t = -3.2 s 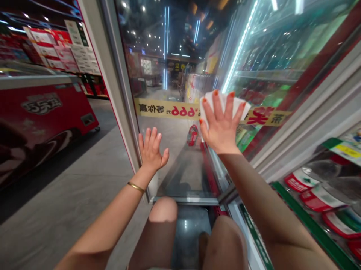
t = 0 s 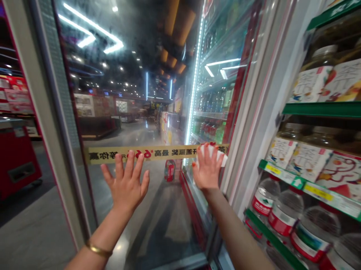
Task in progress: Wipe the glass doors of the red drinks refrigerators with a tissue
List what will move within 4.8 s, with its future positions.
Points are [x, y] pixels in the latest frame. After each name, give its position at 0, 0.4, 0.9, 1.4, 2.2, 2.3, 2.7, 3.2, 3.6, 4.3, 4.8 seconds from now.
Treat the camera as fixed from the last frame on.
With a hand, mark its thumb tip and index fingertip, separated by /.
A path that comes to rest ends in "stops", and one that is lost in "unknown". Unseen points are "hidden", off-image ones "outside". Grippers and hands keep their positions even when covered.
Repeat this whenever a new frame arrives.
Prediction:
white tissue: [213, 155] [202, 169] [210, 172] [215, 175] [194, 208] [206, 199] [204, 202] [215, 173] [215, 169] [175, 141] [167, 150]
left hand: [147, 171]/[142, 156] [147, 172]/[142, 156] [148, 173]/[141, 156] [147, 174]/[141, 157] [147, 174]/[142, 157] [147, 174]/[141, 157] [147, 174]/[141, 157] [147, 174]/[142, 157] [148, 174]/[143, 158] [135, 185]/[128, 171] [138, 178]/[128, 163]
right hand: [190, 160]/[191, 144] [184, 171]/[183, 156] [191, 174]/[192, 159] [197, 174]/[204, 159] [184, 199]/[185, 184] [195, 194]/[204, 180] [193, 194]/[203, 181] [198, 171]/[206, 156] [201, 165]/[208, 150] [157, 153]/[151, 136] [152, 162]/[145, 146]

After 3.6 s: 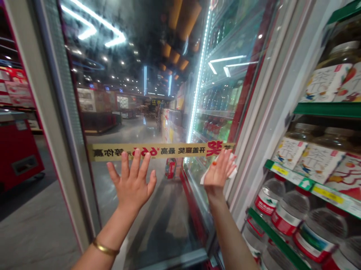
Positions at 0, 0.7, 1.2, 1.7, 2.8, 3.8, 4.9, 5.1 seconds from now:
white tissue: [221, 169] [182, 139] [173, 147] [186, 142] [183, 154] [163, 164] [225, 142] [192, 132]
left hand: [153, 171]/[149, 155] [139, 182]/[133, 168] [142, 175]/[134, 160] [147, 176]/[140, 160] [147, 163]/[143, 147] [138, 173]/[130, 157] stops
right hand: [206, 163]/[215, 149] [162, 151]/[157, 132] [157, 160]/[150, 142] [163, 149]/[163, 128] [177, 161]/[178, 144] [159, 173]/[148, 162] [202, 144]/[218, 130] [177, 146]/[181, 128]

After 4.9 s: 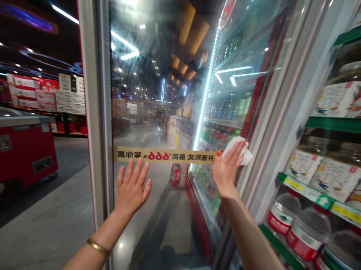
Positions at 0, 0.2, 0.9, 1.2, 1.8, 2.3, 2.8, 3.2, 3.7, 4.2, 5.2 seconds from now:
white tissue: [237, 152] [205, 141] [191, 150] [173, 133] [157, 147] [152, 148] [133, 148] [140, 165] [138, 152] [137, 128] [171, 116]
left hand: [150, 178]/[148, 163] [150, 178]/[148, 164] [151, 178]/[149, 164] [151, 179]/[148, 165] [137, 184]/[132, 169] [150, 158]/[144, 140] [148, 162]/[153, 142] [159, 178]/[160, 155] [162, 168]/[164, 148] [164, 147]/[158, 126] [192, 139]/[190, 117]
right hand: [213, 153]/[230, 140] [189, 154]/[195, 137] [176, 160]/[172, 144] [158, 151]/[154, 132] [143, 163]/[135, 144] [201, 154]/[201, 141] [201, 157]/[206, 143] [201, 155]/[203, 141] [198, 154]/[199, 139] [217, 158]/[222, 143] [205, 165]/[214, 148]

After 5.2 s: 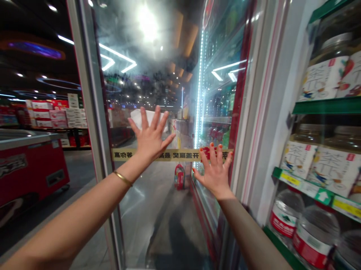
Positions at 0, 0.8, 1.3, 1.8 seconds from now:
white tissue: [148, 121] [163, 148] [173, 130] [177, 122]
left hand: [173, 142]/[168, 119] [180, 171]/[188, 152] [191, 155]/[199, 137] [194, 148]/[202, 131]
right hand: [194, 166]/[198, 149] [197, 168]/[211, 153] [200, 171]/[218, 156] [205, 169]/[221, 153]

